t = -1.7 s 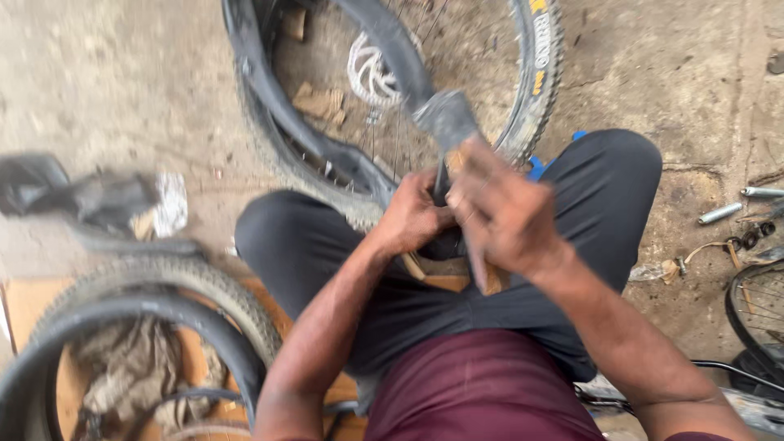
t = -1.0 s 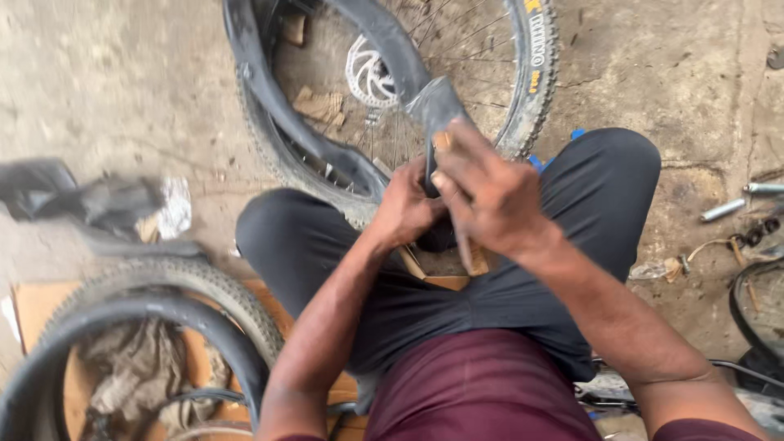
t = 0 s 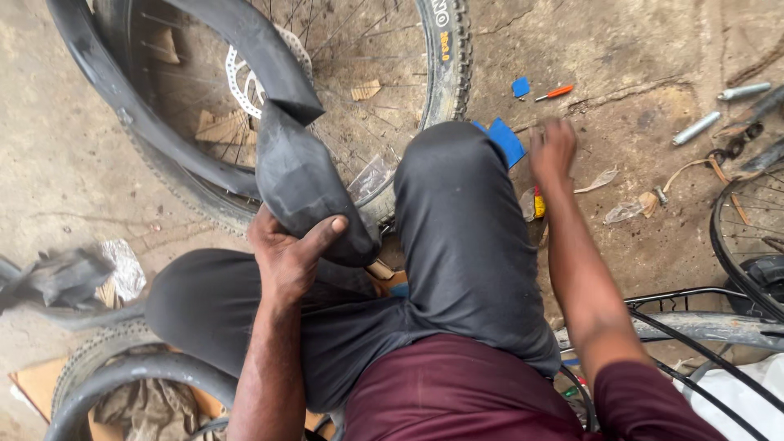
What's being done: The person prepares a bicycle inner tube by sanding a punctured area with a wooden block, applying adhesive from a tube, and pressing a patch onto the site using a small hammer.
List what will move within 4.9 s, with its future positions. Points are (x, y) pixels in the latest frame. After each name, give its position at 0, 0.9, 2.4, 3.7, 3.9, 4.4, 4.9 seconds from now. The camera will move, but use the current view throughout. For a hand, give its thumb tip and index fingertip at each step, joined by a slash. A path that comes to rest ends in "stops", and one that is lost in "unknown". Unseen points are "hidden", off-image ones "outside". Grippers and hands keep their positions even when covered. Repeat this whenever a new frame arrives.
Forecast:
black bicycle inner tube: (289, 147) (304, 158) (300, 164) (302, 173) (296, 165) stops
small blue-backed rubber patch: (521, 87) (533, 97) (304, 265) (305, 286) (299, 286) (304, 277) (255, 298)
left hand: (341, 219)/(320, 196) (373, 252)/(357, 220) (372, 258)/(360, 230) (366, 272)/(356, 238) (353, 268)/(360, 247) (344, 253)/(354, 241) (366, 267)/(354, 231)
right hand: (535, 136)/(543, 127) (533, 89)/(538, 81) (343, 217)/(336, 181) (347, 229)/(350, 211) (346, 236)/(349, 221) (344, 240)/(344, 225) (306, 247)/(298, 234)

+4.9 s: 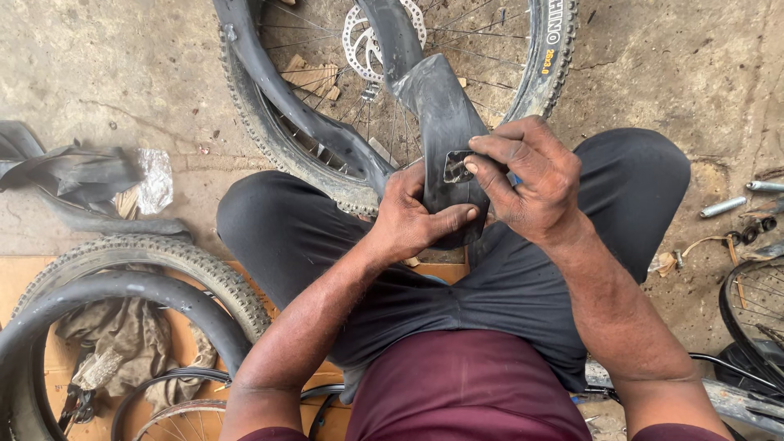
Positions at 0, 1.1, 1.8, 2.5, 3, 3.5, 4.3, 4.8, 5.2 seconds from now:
small blue-backed rubber patch: (458, 167) (629, 172) hidden hidden hidden hidden hidden hidden hidden
red and yellow glue tube: hidden (601, 223) (619, 205) (503, 220) (509, 218) (522, 203) (517, 201) (525, 203) (509, 206)
left hand: (472, 212)/(468, 179) (462, 181)/(451, 151) (483, 197)/(471, 161) (473, 199)/(468, 172) (480, 184)/(472, 168) (484, 184)/(474, 167) (479, 178)/(468, 158) (478, 177)/(467, 162) (477, 172)/(465, 157)
right hand: (454, 164)/(463, 144) (627, 176)/(630, 173) (641, 192)/(640, 187) (492, 224)/(508, 182) (511, 231)/(502, 204) (561, 208)/(518, 201) (529, 232)/(557, 204) (577, 186)/(536, 192) (517, 231)/(521, 200)

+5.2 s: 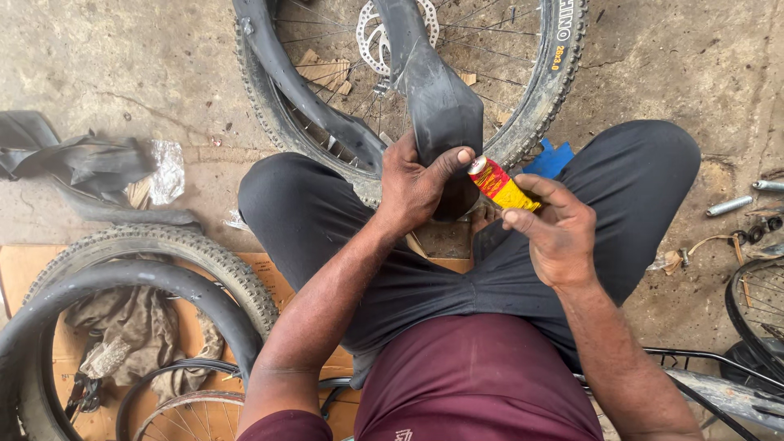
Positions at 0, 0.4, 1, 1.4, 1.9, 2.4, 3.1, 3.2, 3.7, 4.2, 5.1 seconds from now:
red and yellow glue tube: (500, 186) (555, 151) (531, 107) (524, 107) (530, 106) (525, 110) (538, 107) (538, 107) (522, 107) (513, 113) (548, 121)
left hand: (467, 152)/(457, 138) (470, 164)/(460, 139) (478, 175)/(469, 138) (481, 177)/(471, 138) (482, 178)/(473, 139) (483, 181)/(476, 146) (483, 184)/(478, 148) (483, 185)/(478, 150) (481, 185)/(475, 148) (482, 185)/(476, 148) (468, 174)/(461, 142)
right hand: (508, 213)/(512, 183) (571, 166)/(579, 143) (551, 98)/(578, 56) (531, 102)/(556, 56) (544, 96)/(566, 55) (531, 107)/(552, 61) (530, 108)/(563, 57) (528, 105)/(558, 56) (533, 108)/(559, 63) (509, 113)/(521, 68) (530, 138)/(512, 122)

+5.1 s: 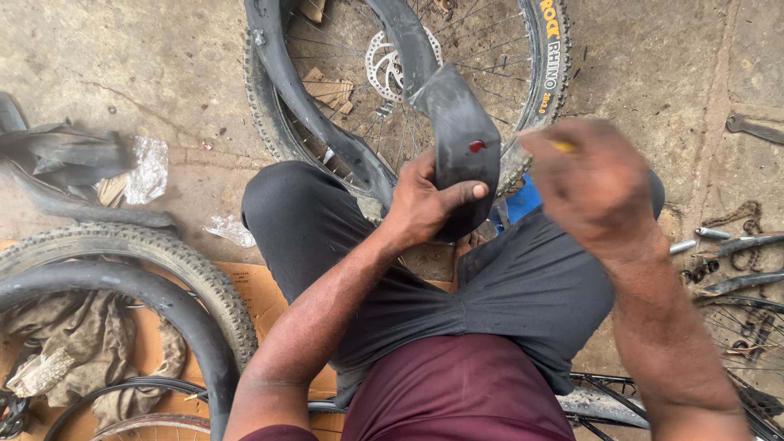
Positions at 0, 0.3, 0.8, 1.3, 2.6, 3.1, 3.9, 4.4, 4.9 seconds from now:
black bicycle inner tube: (456, 105) (451, 102) (448, 99) (438, 99) (469, 107) (469, 107) (470, 117) (469, 115) (462, 111)
red and yellow glue tube: (562, 147) (551, 183) (521, 196) (500, 190) hidden hidden hidden hidden hidden
left hand: (483, 190)/(475, 161) (479, 168)/(471, 146) (478, 161)/(467, 140) (477, 158)/(461, 144) (478, 200)/(476, 164) (481, 203)/(479, 160) (482, 196)/(477, 158) (483, 195)/(479, 158) (474, 190)/(471, 158)
right hand: (541, 162)/(533, 144) (565, 172)/(598, 158) (522, 189)/(563, 186) (513, 210)/(524, 199) (502, 219)/(494, 169) (484, 209)/(478, 159) (491, 200)/(477, 152) (498, 188)/(473, 148) (494, 179)/(475, 141)

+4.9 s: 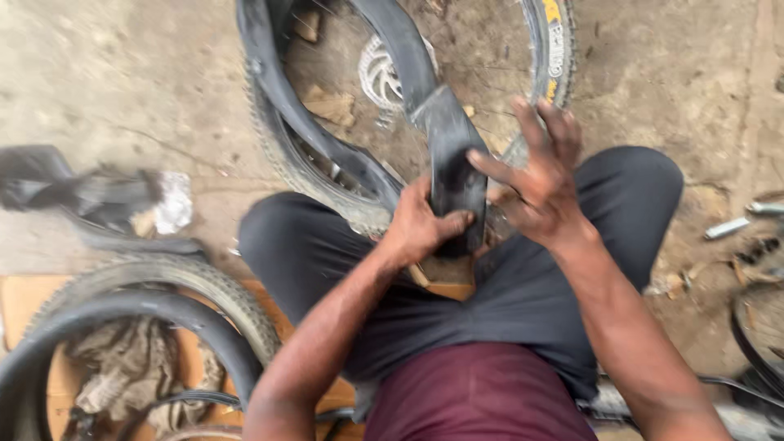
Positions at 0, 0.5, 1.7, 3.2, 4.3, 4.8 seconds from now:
black bicycle inner tube: (448, 123) (441, 123) (477, 126) (457, 133) stops
small blue-backed rubber patch: hidden hidden hidden (613, 222) (617, 181) (518, 268)
left hand: (468, 202)/(463, 169) (465, 204)/(458, 166) (485, 258)/(453, 192) (400, 196)/(411, 177) (392, 223)/(388, 206) (504, 274)/(506, 277)
right hand: (481, 195)/(462, 154) (485, 200)/(500, 173) (570, 168)/(573, 151) (600, 217)/(617, 209) (605, 201)/(615, 191) (540, 273)/(547, 259)

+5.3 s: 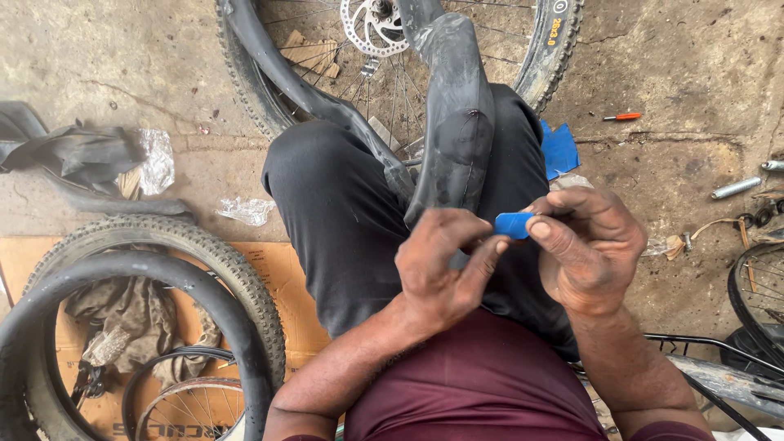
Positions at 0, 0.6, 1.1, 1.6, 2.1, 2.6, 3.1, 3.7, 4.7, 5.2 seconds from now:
small blue-backed rubber patch: (513, 225) (512, 216) (511, 218) (509, 210) (507, 209) (513, 214) (509, 211) (509, 206) stops
left hand: (508, 238)/(485, 220) (504, 221)/(504, 211) (502, 222)/(502, 211) (501, 226)/(504, 210) (495, 221)/(505, 226) (499, 224)/(513, 229) (507, 222)/(505, 219) stops
right hand: (543, 218)/(559, 196) (545, 219)/(542, 196) (548, 219)/(544, 197) (528, 216)/(540, 201) (516, 226)/(531, 210) (518, 234)/(531, 216) (527, 231)/(537, 205) (527, 219)/(536, 201) (524, 218)/(534, 200) (516, 222)/(527, 208)

